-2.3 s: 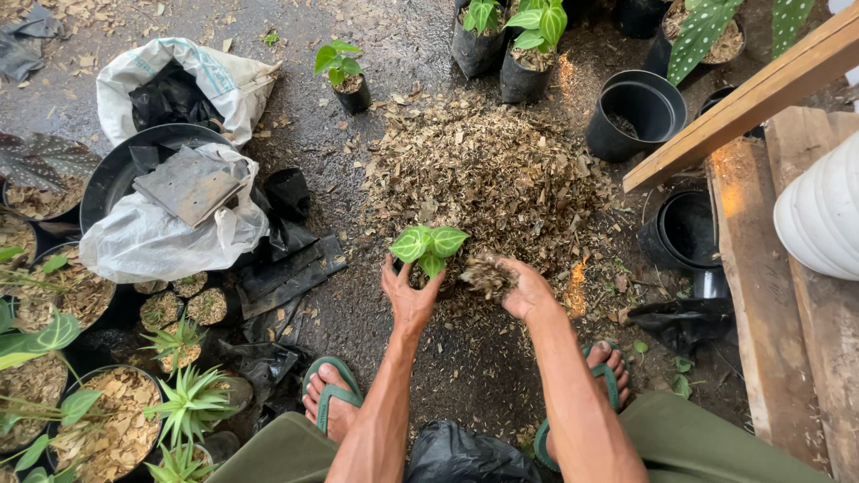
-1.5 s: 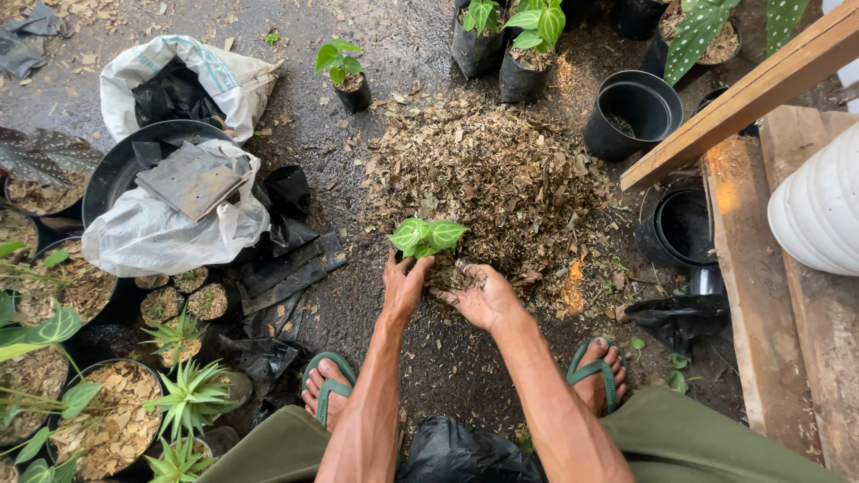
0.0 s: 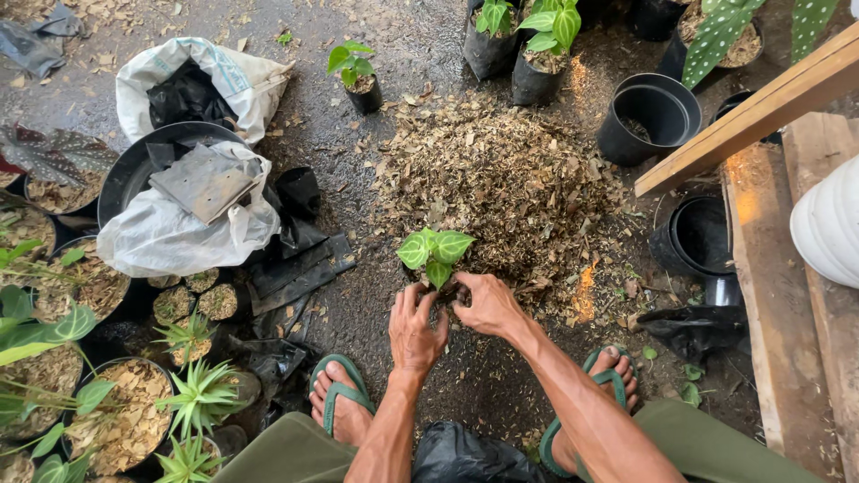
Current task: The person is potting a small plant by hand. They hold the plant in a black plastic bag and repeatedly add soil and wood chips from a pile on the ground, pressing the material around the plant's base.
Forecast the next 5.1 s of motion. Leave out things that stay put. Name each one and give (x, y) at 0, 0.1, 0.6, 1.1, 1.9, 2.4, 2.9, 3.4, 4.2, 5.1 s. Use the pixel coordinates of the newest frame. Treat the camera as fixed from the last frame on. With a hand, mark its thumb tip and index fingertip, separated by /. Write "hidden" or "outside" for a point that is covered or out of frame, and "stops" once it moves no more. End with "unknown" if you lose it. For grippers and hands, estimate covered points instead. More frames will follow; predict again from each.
left hand: (442, 309)/(432, 293) (440, 313)/(433, 292) (446, 297)/(444, 293) (448, 298)/(439, 293) (433, 283)/(420, 267) (429, 284)/(410, 264) (417, 279)/(413, 293) (419, 286)/(413, 289) (426, 293)/(412, 281) (437, 277)/(426, 266)
right hand: (463, 305)/(457, 278) (465, 305)/(459, 277) (481, 307)/(463, 279) (463, 283)/(472, 274) (454, 278)/(465, 260) (453, 287)/(461, 273) (449, 309)/(437, 282) (453, 315)/(439, 290) (492, 262)/(493, 258) (533, 254)/(525, 256)

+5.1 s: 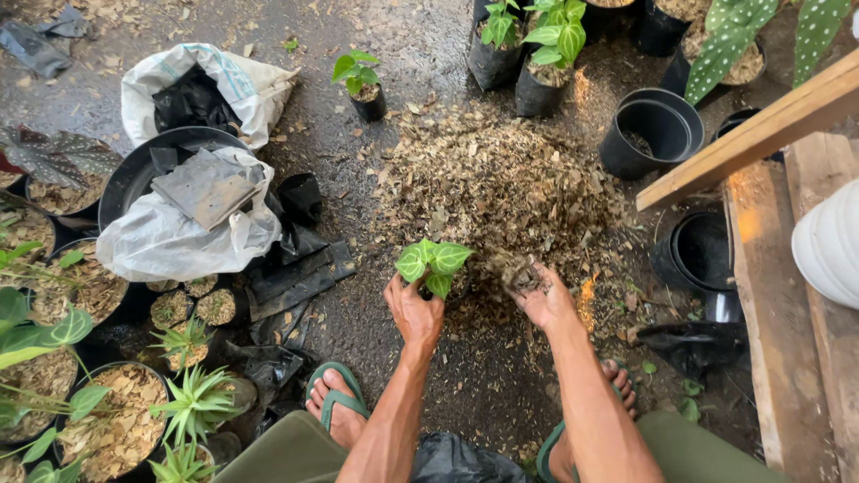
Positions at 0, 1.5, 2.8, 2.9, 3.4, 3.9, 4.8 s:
green seedling in a black plastic grow bag: (434, 274) (435, 264) (427, 290) (429, 291) (425, 293) (429, 290) (428, 275)
left hand: (437, 285)/(426, 274) (441, 277)/(419, 265) (369, 277)/(391, 268) (366, 277)/(392, 267) (367, 287)/(392, 290) (389, 297)/(396, 299) (434, 281)/(395, 276)
right hand: (534, 264)/(525, 267) (451, 293)/(455, 293) (464, 280)/(466, 274) (463, 281)/(471, 287) (464, 287)/(470, 294) (461, 285)/(467, 294) (454, 292)/(465, 277)

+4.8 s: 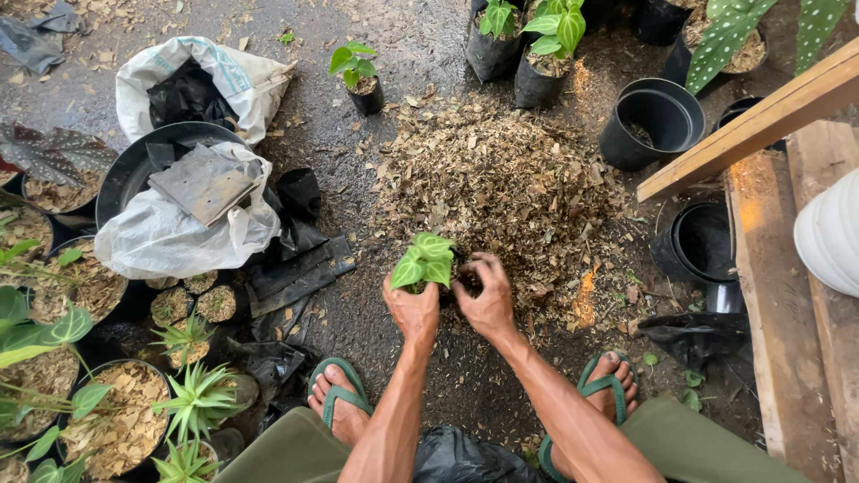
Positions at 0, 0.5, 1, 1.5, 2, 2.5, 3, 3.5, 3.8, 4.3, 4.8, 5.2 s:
left hand: (435, 275)/(395, 271) (432, 284)/(405, 273) (428, 273)/(398, 269) (414, 295)/(392, 287) (407, 289)/(402, 289) (449, 311)/(443, 292) (458, 299)/(451, 286) (466, 299)/(459, 284) (488, 294)/(460, 264) (470, 290)/(445, 263) (437, 283)/(433, 271) (437, 286)/(436, 273)
right hand: (454, 286)/(465, 271) (434, 289)/(450, 253) (457, 296)/(452, 288) (442, 314)/(439, 287) (449, 325)/(436, 291) (466, 307)/(454, 286) (492, 287)/(467, 273) (489, 251)/(480, 243) (482, 271)/(499, 249) (522, 255)/(511, 254) (470, 258)/(460, 260) (451, 278)/(457, 263)

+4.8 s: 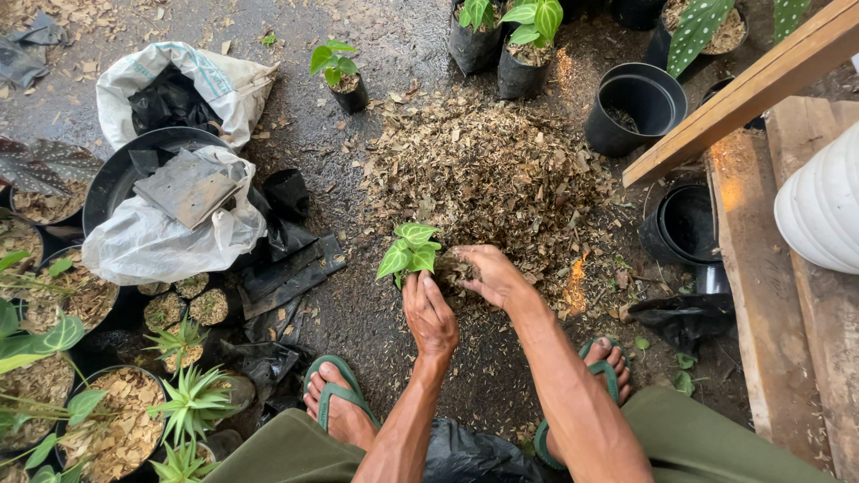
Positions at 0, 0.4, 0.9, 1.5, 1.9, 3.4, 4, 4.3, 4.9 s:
green seedling in a black plastic grow bag: (413, 260) (415, 263) (422, 266) (422, 266) (417, 264) (421, 265) (427, 264) stops
left hand: (427, 277)/(424, 266) (427, 280)/(426, 267) (475, 296)/(454, 269) (487, 278)/(455, 246) (471, 280)/(434, 245) (454, 289)/(430, 256) (407, 296)/(400, 288) (389, 269)/(396, 251) (404, 268)/(406, 253)
right hand: (460, 251)/(451, 253) (443, 272)/(448, 257) (488, 263)/(491, 254) (501, 255)/(501, 253) (505, 248)/(497, 242) (447, 262)/(445, 250) (450, 257)/(442, 244) (449, 258)/(441, 235) (451, 269)/(451, 250)

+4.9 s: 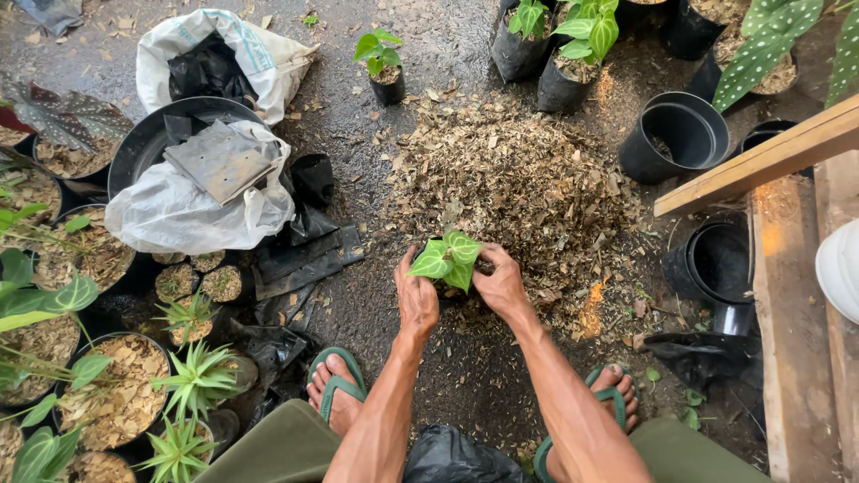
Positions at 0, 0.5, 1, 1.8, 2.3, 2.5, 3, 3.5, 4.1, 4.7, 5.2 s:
left hand: (419, 267)/(422, 252) (419, 299)/(423, 300) (472, 291)/(464, 280) (476, 294)/(469, 276) (492, 304)/(467, 264) (492, 296)/(461, 256) (454, 296)/(454, 252) (449, 299)/(454, 255) (439, 319)/(436, 311) (415, 270)/(402, 274) (420, 290)/(413, 289)
right hand: (465, 274)/(467, 255) (496, 263)/(495, 253) (490, 278)/(478, 256) (489, 267)/(483, 256) (485, 279)/(484, 262) (508, 257)/(509, 252) (484, 269)/(482, 251) (481, 271)/(484, 252) (462, 284)/(474, 263) (464, 280)/(483, 285) (471, 262)/(479, 258)

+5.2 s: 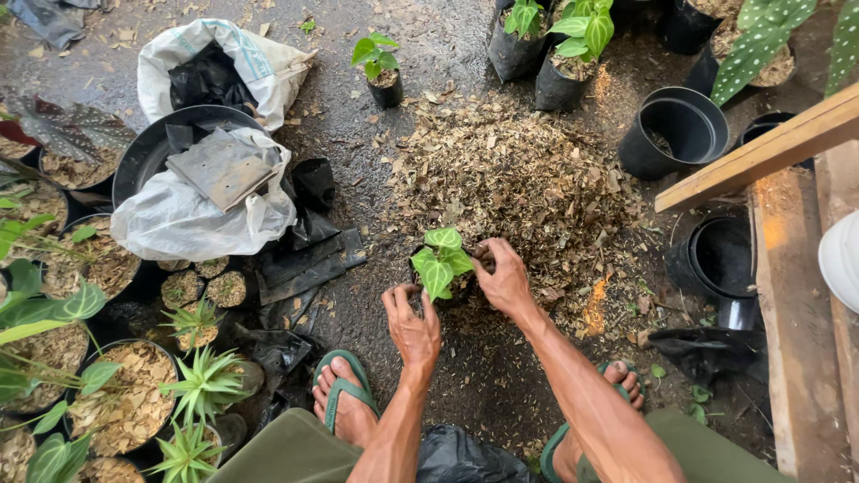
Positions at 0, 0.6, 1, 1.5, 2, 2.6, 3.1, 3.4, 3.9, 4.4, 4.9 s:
left hand: (423, 291)/(415, 291) (425, 279)/(413, 254) (431, 282)/(416, 255) (422, 281)/(412, 264) (426, 292)/(417, 274) (449, 313)/(440, 300) (411, 311)/(403, 308) (425, 316)/(424, 319) (459, 315)/(459, 318) (469, 319)/(471, 323) (467, 327)/(468, 331)
right hand: (473, 262)/(481, 258) (473, 262)/(458, 246) (448, 258)/(438, 244) (469, 265)/(469, 251) (470, 278)/(474, 284) (466, 299)/(456, 293) (474, 321)/(466, 311) (486, 296)/(485, 284) (532, 290)/(535, 279) (542, 244)/(566, 223) (572, 179)/(619, 176)

